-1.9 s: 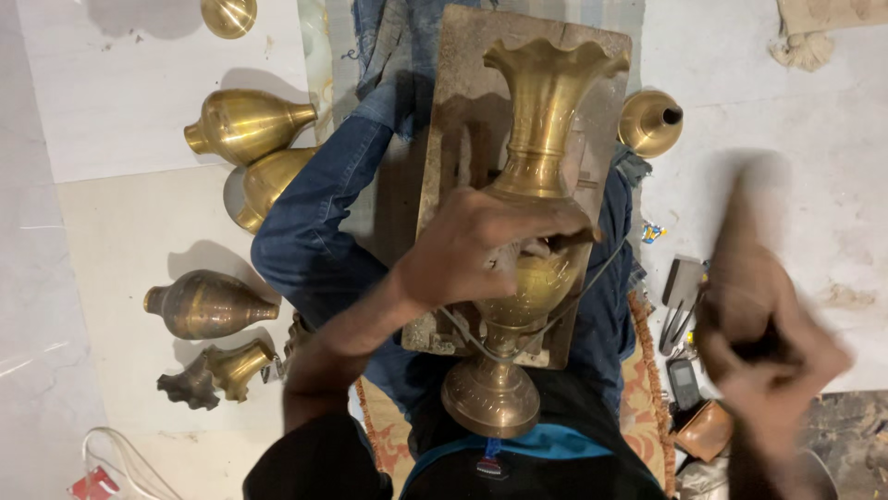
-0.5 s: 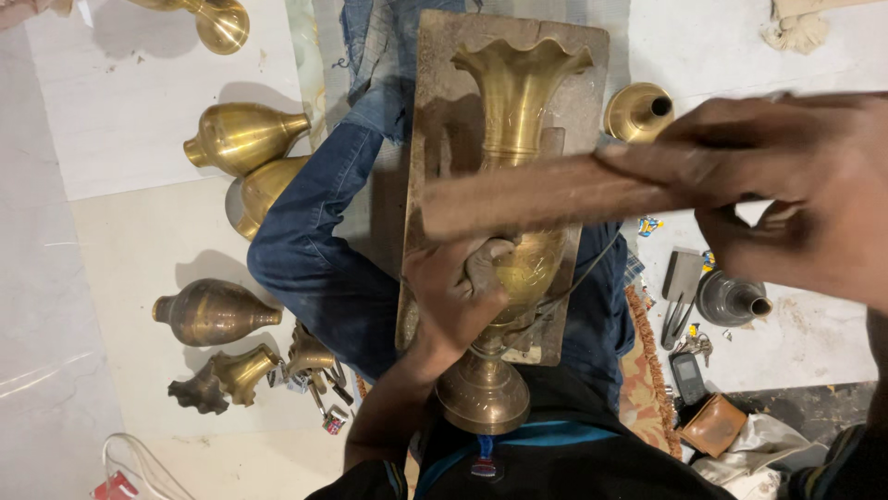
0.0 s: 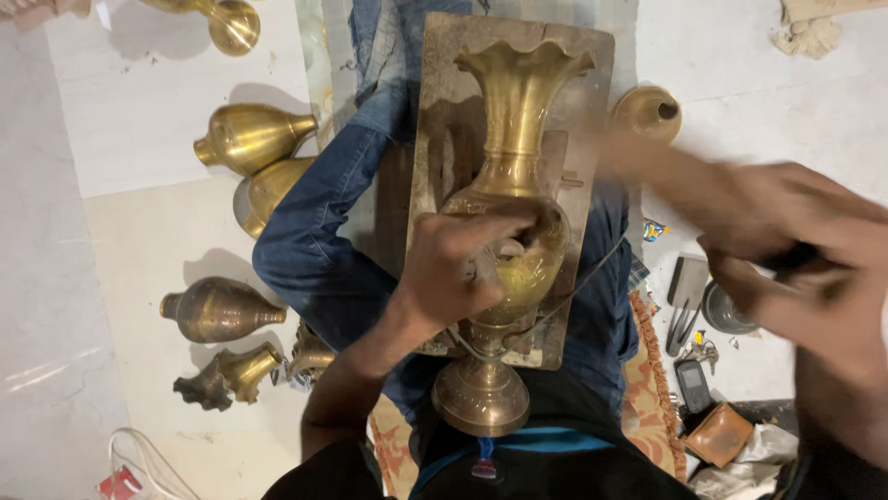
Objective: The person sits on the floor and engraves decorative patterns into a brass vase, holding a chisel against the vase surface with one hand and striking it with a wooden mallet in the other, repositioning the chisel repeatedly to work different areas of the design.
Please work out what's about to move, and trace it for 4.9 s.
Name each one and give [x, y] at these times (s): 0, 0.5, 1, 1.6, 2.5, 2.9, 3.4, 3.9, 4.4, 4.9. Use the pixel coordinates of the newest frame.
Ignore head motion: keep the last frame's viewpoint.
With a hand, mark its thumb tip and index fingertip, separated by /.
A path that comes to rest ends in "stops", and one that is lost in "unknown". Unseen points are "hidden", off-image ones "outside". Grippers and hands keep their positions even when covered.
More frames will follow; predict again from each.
large engraved brass vase: [508, 219] [508, 219] [508, 219] [491, 248] [511, 224] stops
wooden mallet stick: [701, 194] [658, 276] [744, 386] [471, 463] [594, 336] [552, 235] [511, 219] [708, 347] [658, 376] [662, 252]
small metal chisel: [519, 240] [544, 245] [555, 288] [393, 238] [461, 249] [466, 259] [510, 268] [557, 277] [555, 303] [553, 262]
left hand: [503, 266]/[530, 211] [519, 257]/[549, 229] [529, 284]/[568, 272] [407, 253]/[391, 221] [472, 262]/[467, 238] [469, 266]/[462, 243] [477, 274]/[482, 256] [529, 276]/[576, 256] [517, 271]/[565, 286] [499, 265]/[559, 239]
right hand: [706, 254]/[702, 204] [692, 344]/[699, 286] [633, 362]/[671, 364] [525, 467]/[506, 416] [569, 366]/[572, 348] [621, 288]/[597, 248] [650, 263]/[552, 203] [676, 345]/[726, 314] [621, 377]/[651, 365] [708, 325]/[709, 258]

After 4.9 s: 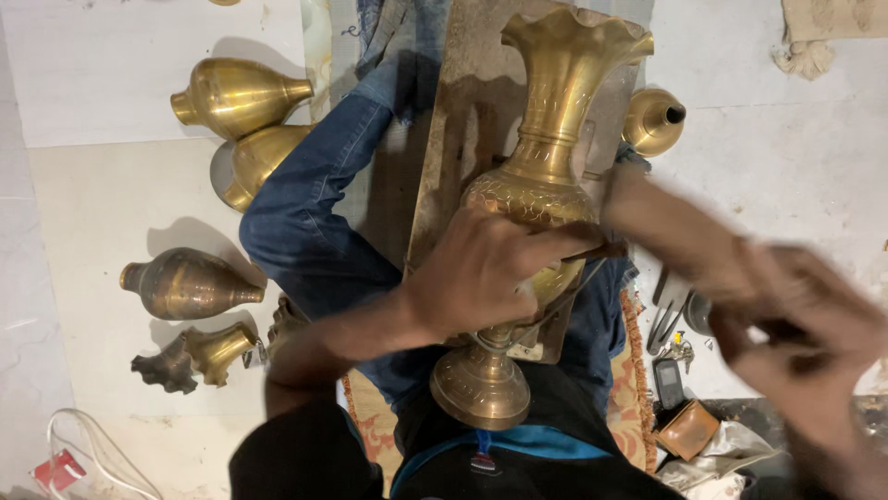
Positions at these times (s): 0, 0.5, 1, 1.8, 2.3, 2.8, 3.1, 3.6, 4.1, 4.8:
wooden mallet stick: [694, 247] [634, 208] [651, 271] [734, 303] [781, 255] [733, 217] [661, 205] [627, 194] [581, 212] [820, 164]
small metal chisel: [590, 253] [605, 246] [621, 238] [627, 255] [614, 240] [583, 225] [537, 236] [515, 236] [538, 241] [569, 249]
left hand: [529, 253]/[599, 229] [506, 243]/[505, 237] [567, 242]/[633, 221] [566, 231]/[645, 233] [546, 239]/[627, 216] [531, 261]/[575, 210] [535, 282]/[550, 208] [511, 243]/[513, 216] [504, 263]/[509, 236] [540, 276]/[578, 234]
right hand: [736, 323]/[747, 256] [755, 264]/[687, 202] [612, 316]/[647, 266] [658, 329]/[675, 331] [703, 318]/[726, 292] [754, 284]/[765, 217] [756, 280]/[709, 187] [723, 250]/[691, 219] [709, 229]/[618, 177] [748, 276]/[784, 195]

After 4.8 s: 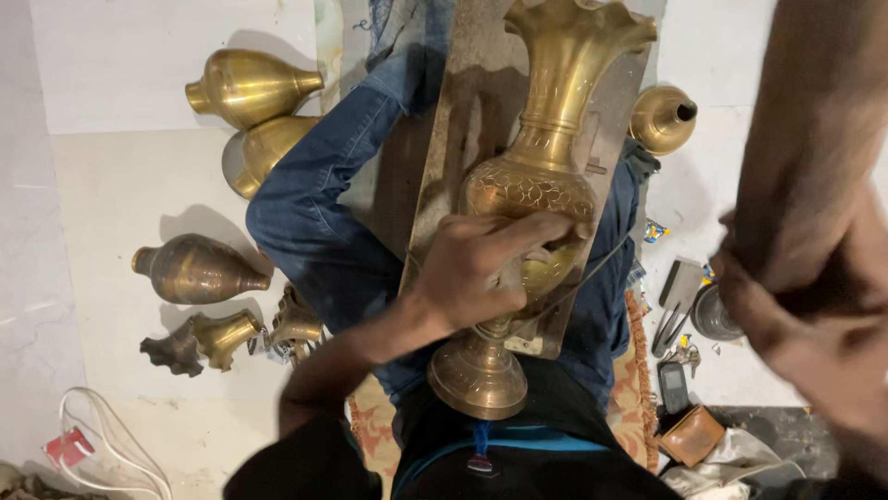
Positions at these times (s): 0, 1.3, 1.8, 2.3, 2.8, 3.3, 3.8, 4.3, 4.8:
wooden mallet stick: [812, 153] [705, 317] [674, 291] [712, 188] [532, 195] [589, 168] [578, 212] [671, 236] [722, 295]
small metal chisel: [562, 237] [594, 264] [582, 259] [524, 235] [517, 235] [511, 235] [541, 242] [569, 248] [596, 255]
left hand: [533, 265]/[570, 222] [531, 244]/[611, 255] [524, 245]/[601, 232] [506, 265]/[523, 215] [486, 258]/[488, 236] [513, 241]/[510, 212] [530, 270]/[520, 223] [540, 289]/[579, 217] [520, 246]/[605, 232]
right hand: [738, 267]/[776, 185] [628, 349]/[650, 352] [678, 353]/[709, 308] [743, 269]/[696, 196] [687, 216]/[571, 165] [717, 224]/[643, 140] [701, 246]/[621, 193] [732, 312]/[725, 238] [683, 350]/[711, 303]

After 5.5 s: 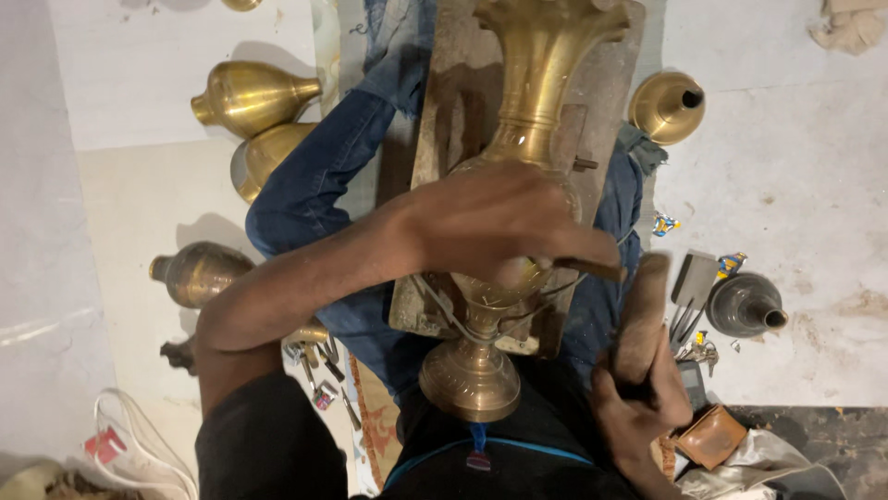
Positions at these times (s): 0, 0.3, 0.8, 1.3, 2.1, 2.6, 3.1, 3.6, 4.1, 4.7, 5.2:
wooden mallet stick: [641, 322] [612, 314] [687, 346] [687, 276] [647, 258] [677, 306] [762, 208] [546, 163] [497, 184] [450, 198] [520, 166]
small metal chisel: [588, 267] [588, 275] [587, 271] [570, 241] [552, 234] [568, 251] [527, 221] [449, 234] hidden hidden [459, 228]
left hand: [544, 301]/[592, 266] [579, 259]/[631, 259] [542, 279]/[621, 255] [527, 239]/[581, 221] [493, 248]/[567, 213] [514, 223]/[590, 231] [487, 248]/[529, 201] [468, 232]/[471, 202] [472, 245]/[469, 217] [470, 239]/[463, 221] [483, 222]/[492, 211]
right hand: [607, 358]/[646, 334] [590, 354]/[627, 319] [613, 345]/[620, 369] [675, 344]/[716, 277] [611, 319]/[658, 259] [674, 339]/[707, 323] [717, 308]/[729, 213] [693, 185]/[609, 146] [633, 236]/[503, 160] [608, 192]/[446, 143] [683, 213]/[568, 161]

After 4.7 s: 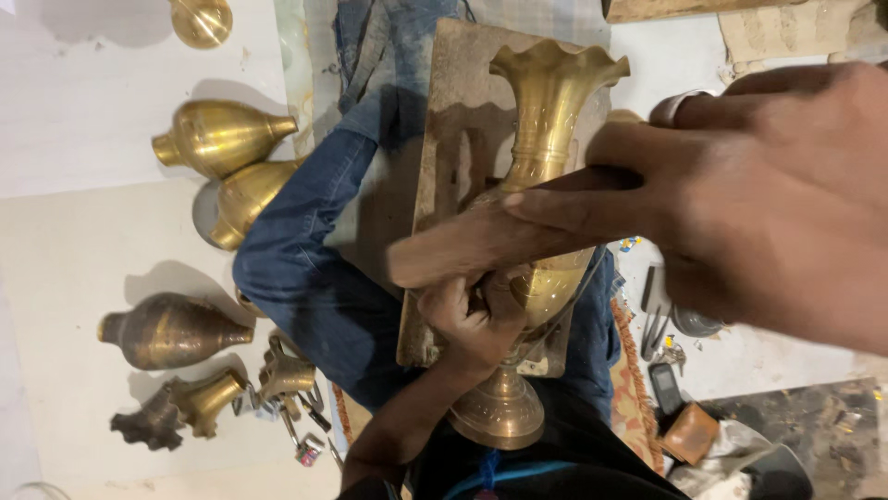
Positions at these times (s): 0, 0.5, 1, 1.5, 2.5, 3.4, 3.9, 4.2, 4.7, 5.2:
wooden mallet stick: [513, 229] [551, 196] [620, 231] [678, 304] [744, 265] [625, 151] [646, 189] [713, 166] [554, 408] [493, 455]
small metal chisel: hidden [491, 256] [586, 242] [609, 257] [586, 244] [521, 237] [535, 241] [583, 242] [415, 219] [397, 294]
left hand: [498, 267]/[493, 250] [514, 249]/[522, 239] [544, 250]/[604, 220] [550, 245]/[616, 240] [546, 264]/[587, 232] [518, 245]/[534, 221] [529, 276]/[548, 213] [540, 275]/[594, 223] [428, 227]/[407, 199] [415, 302]/[390, 272]
right hand: [661, 216]/[514, 180] [701, 230]/[600, 190] [617, 303]/[627, 236] [665, 341]/[695, 308] [713, 300]/[730, 269] [728, 214]/[683, 133] [728, 255]/[682, 179] [716, 267]/[712, 207] [568, 425]/[558, 394] [552, 453]/[533, 399]

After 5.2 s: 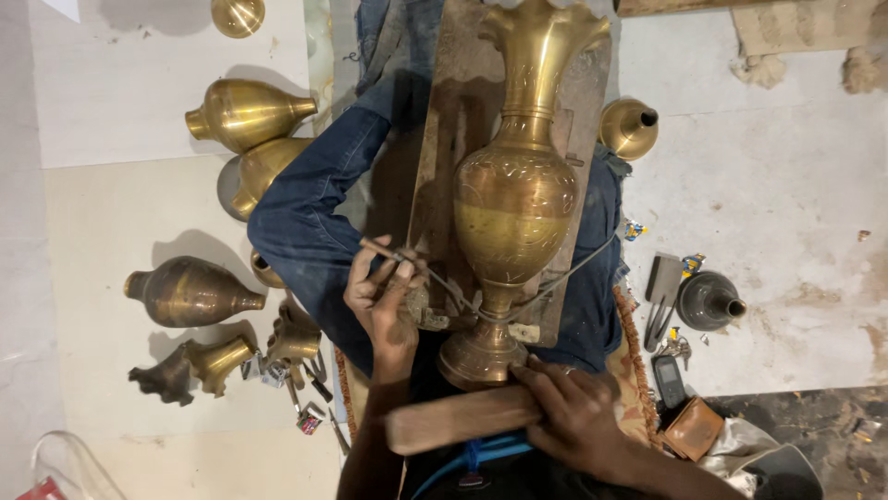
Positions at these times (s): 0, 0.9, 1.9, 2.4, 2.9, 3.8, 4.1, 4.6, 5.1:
wooden mallet stick: [479, 417] [575, 236] [591, 221] [664, 259] [671, 291] [618, 243] [647, 215] [695, 309] [612, 209]
small metal chisel: [393, 254] [489, 230] [549, 239] [578, 244] [575, 253] [559, 239] [554, 235] [562, 252] [531, 229]
left hand: [409, 262]/[388, 234] [489, 236]/[491, 215] [518, 275]/[529, 232] [545, 237]/[587, 225] [526, 232]/[577, 240] [509, 252]/[548, 229] [518, 239]/[563, 216] [513, 272]/[573, 243] [511, 254]/[543, 209]
right hand: [537, 420]/[520, 364] [591, 293]/[603, 224] [699, 273]/[666, 192] [654, 330]/[681, 280] [652, 319]/[682, 285] [679, 295]/[678, 227] [621, 292]/[632, 258] [660, 318]/[674, 298] [667, 265]/[672, 181]

